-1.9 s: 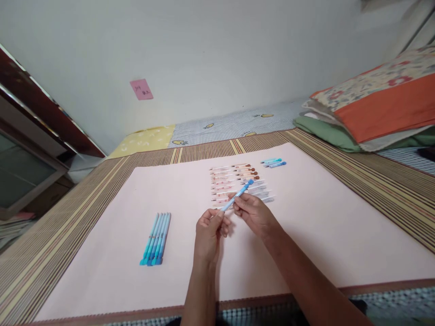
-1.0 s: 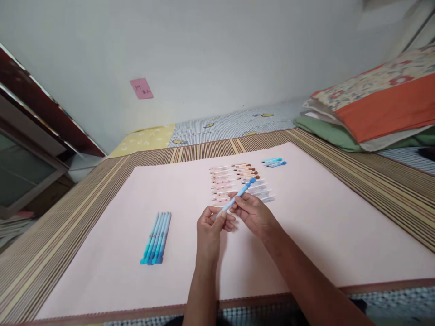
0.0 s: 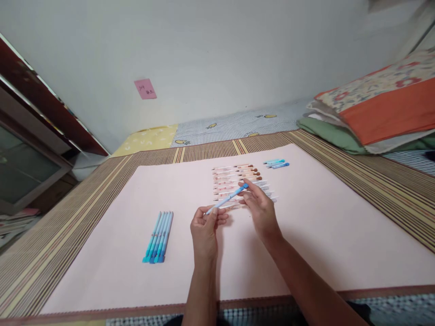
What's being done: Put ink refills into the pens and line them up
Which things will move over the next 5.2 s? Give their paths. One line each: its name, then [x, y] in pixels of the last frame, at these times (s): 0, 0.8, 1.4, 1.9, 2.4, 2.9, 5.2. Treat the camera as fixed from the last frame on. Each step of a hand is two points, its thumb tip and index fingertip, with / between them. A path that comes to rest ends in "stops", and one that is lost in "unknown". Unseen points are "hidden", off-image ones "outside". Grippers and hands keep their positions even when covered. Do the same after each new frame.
assembled blue pen: [226, 199] [226, 201] [206, 207] [170, 228] [172, 228] [170, 227] [170, 237]
left hand: [219, 207]/[214, 209] [219, 206]/[215, 209] [201, 204]/[199, 201] [172, 218]/[168, 223] [174, 224]/[170, 229] [171, 228]/[169, 230] [197, 208]/[198, 210]
right hand: [245, 193]/[243, 179] [244, 193]/[243, 184] [226, 206]/[225, 204] [221, 211]/[221, 215] [225, 208]/[223, 212] [223, 211]/[221, 213] [290, 166]/[282, 163]

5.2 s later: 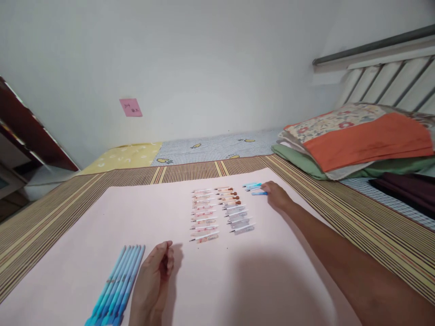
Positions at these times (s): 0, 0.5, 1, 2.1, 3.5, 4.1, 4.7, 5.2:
blue pen upper barrel with decorative top: [260, 190] [261, 191] [259, 193] [238, 254] [211, 279] stops
pale blue pen lower barrel: [259, 194] [259, 194] [259, 194] [259, 194] [272, 216] [273, 220] [253, 232] [199, 253]
white ink refill: hidden hidden [251, 192] [226, 250] [204, 263] stops
left hand: [170, 242]/[171, 244] [168, 242]/[170, 244] [169, 242]/[170, 244] [170, 243]/[172, 244] [182, 255]/[182, 252] [182, 253]/[180, 253] [195, 252]/[195, 252] [202, 249]/[201, 249]
right hand: [269, 191]/[261, 187] [266, 188]/[261, 188] [264, 195]/[261, 194] [249, 256]/[246, 255] [268, 225]/[265, 218] [279, 222]/[272, 217] [256, 235]/[253, 233] [218, 231]/[202, 242]

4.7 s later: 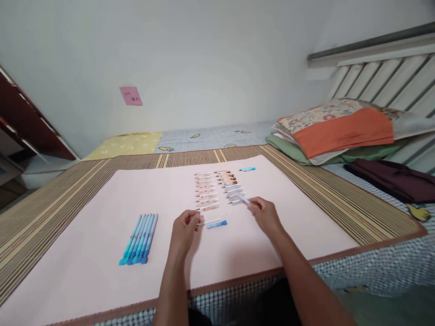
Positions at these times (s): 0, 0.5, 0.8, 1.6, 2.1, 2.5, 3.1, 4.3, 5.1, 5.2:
pale blue pen lower barrel: [246, 201] [205, 212] [203, 210] [205, 216] [190, 217] [181, 227] [191, 237] [176, 228] stops
white ink refill: [211, 222] [211, 222] [211, 222] [211, 222] [211, 222] [211, 222] hidden [210, 208] [205, 202] [205, 202]
left hand: [200, 215]/[200, 216] [206, 210]/[205, 212] [203, 210]/[204, 211] [207, 216]/[203, 217] [186, 219]/[181, 216] [183, 216]/[181, 212] [199, 213]/[192, 222] [183, 210]/[182, 213] [187, 208]/[185, 210] [188, 208]/[185, 211]
right hand: [248, 205]/[246, 205] [219, 199]/[206, 208] [224, 199]/[207, 204] [215, 205]/[210, 204] [214, 214]/[214, 204] [207, 198]/[210, 195] [198, 215]/[189, 202] [221, 208]/[222, 207] [220, 196]/[219, 196] [219, 197]/[218, 197]

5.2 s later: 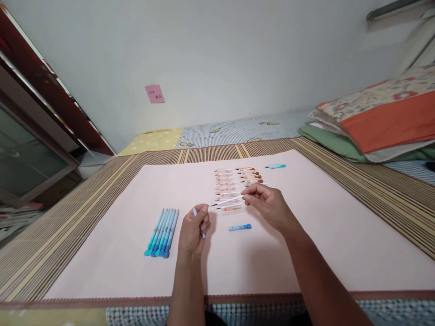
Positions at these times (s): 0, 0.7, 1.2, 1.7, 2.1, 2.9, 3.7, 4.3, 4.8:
pale blue pen lower barrel: [199, 224] [195, 223] [189, 222] [184, 221] [185, 221] [185, 219] [188, 219] [188, 219] [192, 218]
white ink refill: [228, 201] [217, 216] [213, 213] [208, 229] [209, 228] [209, 225] [214, 223] [214, 222] [215, 219]
left hand: [209, 206]/[206, 208] [203, 204]/[200, 206] [187, 206]/[183, 215] [177, 208]/[175, 212] [173, 208]/[175, 211] [164, 210]/[177, 212] [169, 210]/[179, 214] [170, 210]/[178, 213] [186, 212]/[183, 209]
right hand: [244, 196]/[243, 196] [226, 221]/[225, 223] [224, 223]/[224, 226] [222, 235]/[221, 239] [223, 235]/[223, 238] [227, 230]/[224, 234] [230, 229]/[229, 234] [231, 227]/[230, 233] [231, 218]/[233, 228]

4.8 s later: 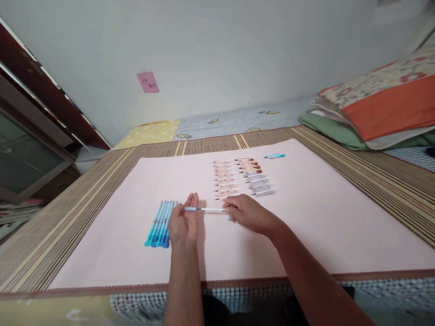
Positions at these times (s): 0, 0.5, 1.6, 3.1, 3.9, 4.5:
blue pen upper barrel with decorative top: [232, 218] [232, 218] [232, 218] [236, 197] [226, 213] [234, 196]
pale blue pen lower barrel: [190, 209] [199, 202] [221, 218] [202, 209] [195, 203] [201, 203]
white ink refill: [213, 210] [217, 201] hidden [199, 195] [193, 195] [199, 195]
left hand: [184, 203]/[181, 201] [195, 196]/[197, 197] [224, 200]/[226, 214] [199, 194]/[206, 199] [202, 194]/[204, 196] [211, 197]/[212, 200]
right hand: [229, 209]/[231, 218] [230, 201]/[228, 206] [223, 200]/[215, 204] [240, 203]/[238, 200] [229, 217]/[232, 219] [226, 202]/[229, 206]

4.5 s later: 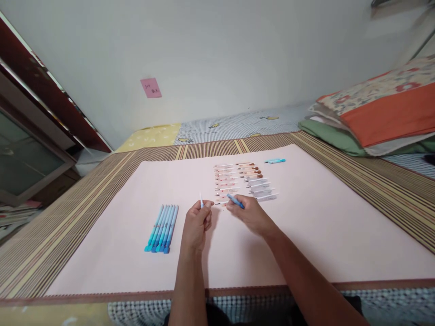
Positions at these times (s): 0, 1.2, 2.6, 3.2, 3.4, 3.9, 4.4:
blue pen upper barrel with decorative top: [236, 201] [227, 203] [235, 199] [242, 193] [237, 197] [235, 197] [234, 195]
pale blue pen lower barrel: [203, 208] [202, 207] [217, 209] [224, 214] stops
white ink refill: [201, 200] [201, 198] [218, 199] [229, 205] [229, 207] hidden hidden
left hand: [213, 201]/[213, 205] [215, 202]/[214, 204] [221, 206]/[229, 209] [230, 211]/[235, 213] [231, 212]/[234, 215] stops
right hand: [227, 207]/[230, 211] [228, 202]/[231, 210] [237, 198]/[240, 200] [240, 196]/[239, 193] [235, 197]/[231, 197] [229, 202]/[228, 203] [228, 203]/[226, 205]

